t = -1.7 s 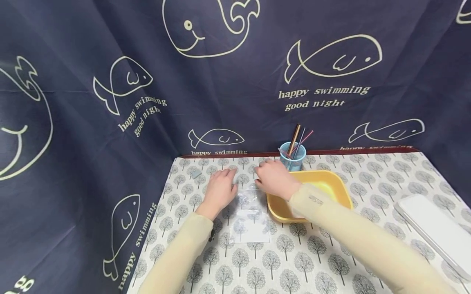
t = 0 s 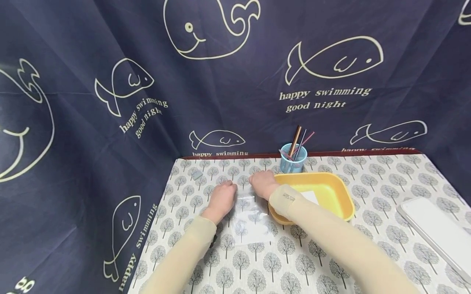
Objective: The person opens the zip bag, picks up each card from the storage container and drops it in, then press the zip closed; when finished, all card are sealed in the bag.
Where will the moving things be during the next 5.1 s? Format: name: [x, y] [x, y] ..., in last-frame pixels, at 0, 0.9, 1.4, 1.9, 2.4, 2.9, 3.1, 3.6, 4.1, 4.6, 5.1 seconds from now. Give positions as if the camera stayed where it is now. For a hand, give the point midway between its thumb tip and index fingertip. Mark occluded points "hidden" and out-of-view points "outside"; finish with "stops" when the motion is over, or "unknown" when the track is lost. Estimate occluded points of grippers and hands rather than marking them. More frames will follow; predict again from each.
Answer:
clear plastic zip bag: [252, 216] [247, 195] [246, 188] [245, 185] [247, 184] [252, 189] [252, 189] [251, 183] [251, 182] [253, 185] [253, 185]
left hand: [239, 194] [235, 179] [235, 171] [234, 169] [242, 180] [253, 182] [253, 182] [254, 181] [255, 183] [253, 186] [247, 190]
right hand: [261, 187] [263, 179] [265, 179] [267, 186] [267, 190] [268, 194] [268, 194] [259, 187] [262, 181] [263, 181] [272, 180]

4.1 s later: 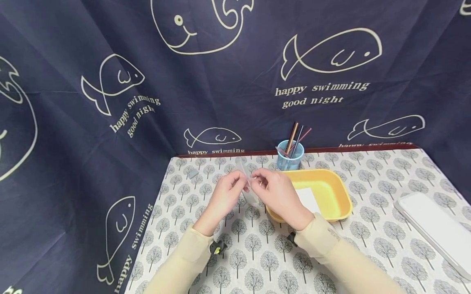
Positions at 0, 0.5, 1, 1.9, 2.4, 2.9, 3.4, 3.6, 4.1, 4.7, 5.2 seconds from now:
left hand: [251, 182] [249, 186] [243, 189] [237, 183] [248, 165] [252, 168] [246, 165] [244, 166] [235, 180] [239, 185] [238, 178]
right hand: [258, 180] [259, 181] [268, 179] [270, 182] [266, 186] [269, 185] [263, 194] [265, 196] [267, 190] [263, 179] [264, 181]

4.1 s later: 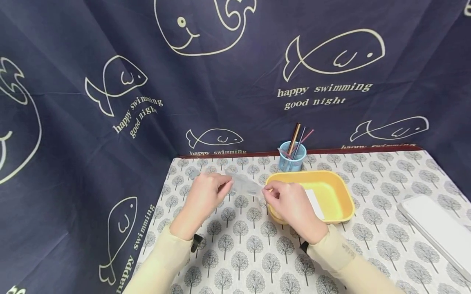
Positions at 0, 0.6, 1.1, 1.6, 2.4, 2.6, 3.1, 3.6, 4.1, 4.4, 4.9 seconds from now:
white card: [313, 203] [313, 203] [313, 203] [313, 203] [313, 203] [313, 203] [313, 203] [303, 198] [308, 198] [313, 198] [316, 205]
right hand: [269, 192] [265, 180] [266, 182] [283, 177] [315, 183] [315, 190] [312, 201] [315, 204] [317, 197] [321, 193] [327, 195]

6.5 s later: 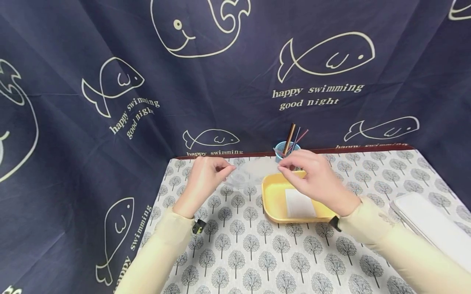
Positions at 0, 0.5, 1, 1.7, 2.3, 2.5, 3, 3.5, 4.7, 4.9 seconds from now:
white card: [261, 168] [251, 176] [248, 178] [245, 179] hidden hidden hidden hidden hidden hidden
right hand: [284, 169] [272, 176] [262, 177] [254, 184] [257, 185] [260, 183] [278, 180] [295, 182] [308, 202] [308, 202]

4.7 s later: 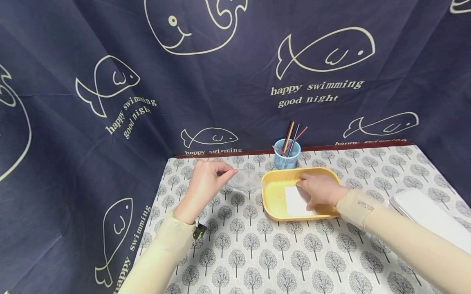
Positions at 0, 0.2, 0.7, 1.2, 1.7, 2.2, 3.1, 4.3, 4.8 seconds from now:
white card: [298, 202] [299, 202] [303, 202] [308, 204] [309, 205] [307, 194] [285, 173] [259, 183] [254, 183]
right hand: [308, 200] [308, 200] [308, 195] [312, 190] [316, 191] [317, 182] [296, 163] [265, 180] [255, 183]

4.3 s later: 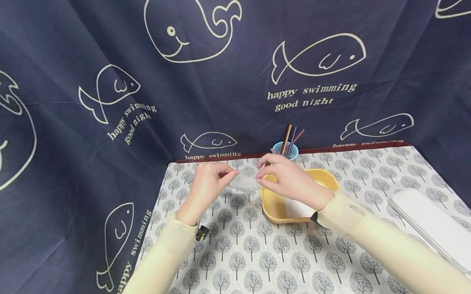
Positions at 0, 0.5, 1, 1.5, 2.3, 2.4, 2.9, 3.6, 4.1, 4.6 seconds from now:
white card: [297, 209] [297, 209] [297, 209] [297, 209] [297, 209] [297, 209] [297, 209] [297, 209] [297, 209] [291, 200]
right hand: [262, 182] [253, 184] [252, 186] [251, 185] [271, 178] [274, 177] [294, 176] [308, 197] [306, 198] [309, 195]

